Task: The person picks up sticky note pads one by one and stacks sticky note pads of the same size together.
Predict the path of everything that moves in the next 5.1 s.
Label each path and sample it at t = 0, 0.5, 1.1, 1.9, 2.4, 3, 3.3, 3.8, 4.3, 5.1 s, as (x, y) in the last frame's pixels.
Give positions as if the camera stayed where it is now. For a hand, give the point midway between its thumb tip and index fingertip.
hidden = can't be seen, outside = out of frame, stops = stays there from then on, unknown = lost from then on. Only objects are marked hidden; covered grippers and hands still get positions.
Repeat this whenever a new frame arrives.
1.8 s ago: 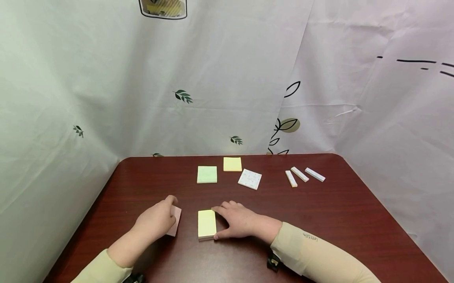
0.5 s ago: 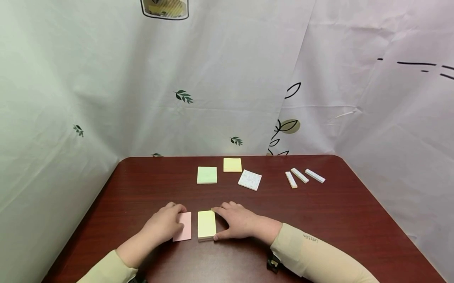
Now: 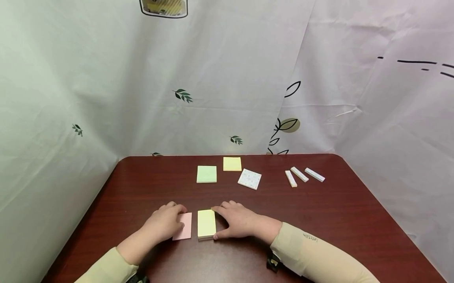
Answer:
pink rectangular sticky note pad: (183, 226) (183, 226) (184, 225) (185, 218) (199, 221) (203, 223) stops
left hand: (179, 221) (178, 226) (179, 226) (179, 215) (194, 216) (195, 219) (195, 220) (198, 220) (197, 218) (194, 205)

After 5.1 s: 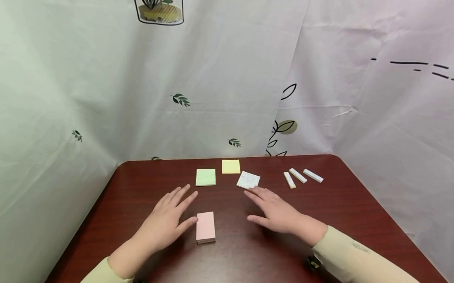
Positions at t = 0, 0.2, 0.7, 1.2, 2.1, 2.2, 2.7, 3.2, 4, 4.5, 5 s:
green square sticky note pad with white patterned back: (248, 181) (248, 181) (248, 181) (248, 181) (247, 181) (247, 181) (249, 182) (253, 189) (245, 219) (242, 223) (242, 223)
right hand: (243, 207) (253, 207) (255, 208) (250, 191) (246, 181) (247, 181) (251, 183) (254, 184) (244, 217) (242, 223) (242, 223)

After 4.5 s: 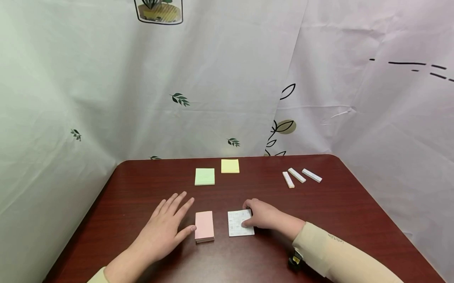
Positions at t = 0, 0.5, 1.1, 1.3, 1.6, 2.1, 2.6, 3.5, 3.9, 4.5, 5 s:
green square sticky note pad with white patterned back: (240, 222) (241, 222) (241, 223) (240, 223) (241, 222) (241, 222) (247, 213) (232, 220) (231, 221) (235, 223) (239, 222)
right hand: (241, 222) (241, 222) (239, 222) (239, 223) (241, 223) (244, 220) (250, 211) (233, 228) (231, 232) (229, 229) (241, 224)

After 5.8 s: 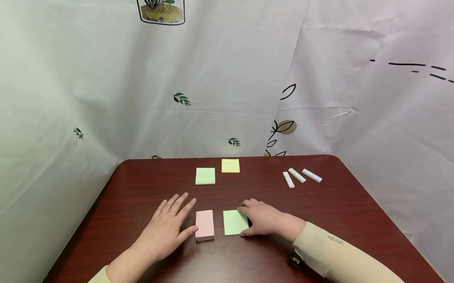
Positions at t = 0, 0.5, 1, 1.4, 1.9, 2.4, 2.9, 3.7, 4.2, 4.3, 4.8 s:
left hand: (192, 216) (191, 214) (196, 214) (213, 216) (222, 225) (223, 226) stops
right hand: (236, 225) (244, 210) (263, 200) unknown

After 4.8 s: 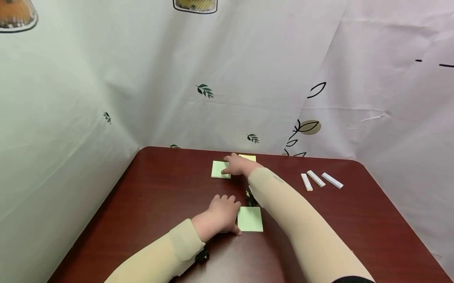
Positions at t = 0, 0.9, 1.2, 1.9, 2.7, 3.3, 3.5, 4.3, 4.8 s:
green square sticky note pad: (221, 169) (221, 170) (221, 169) (225, 169) (270, 187) (285, 214) (287, 218) stops
right hand: (219, 166) (221, 170) (219, 169) (225, 164) (270, 181) (284, 208) (285, 213) (285, 218) (286, 221)

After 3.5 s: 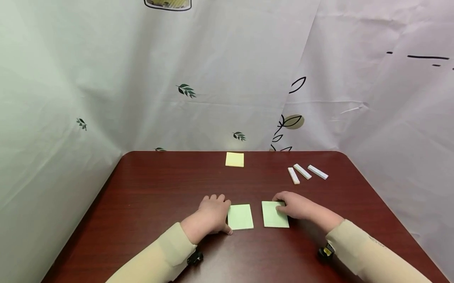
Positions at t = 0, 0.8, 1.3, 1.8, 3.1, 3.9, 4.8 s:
green square sticky note pad: (275, 214) (273, 215) (273, 215) (274, 213) (274, 204) (272, 213) (271, 215)
right hand: (273, 209) (273, 214) (275, 217) (274, 217) (278, 205) (279, 221) (277, 220)

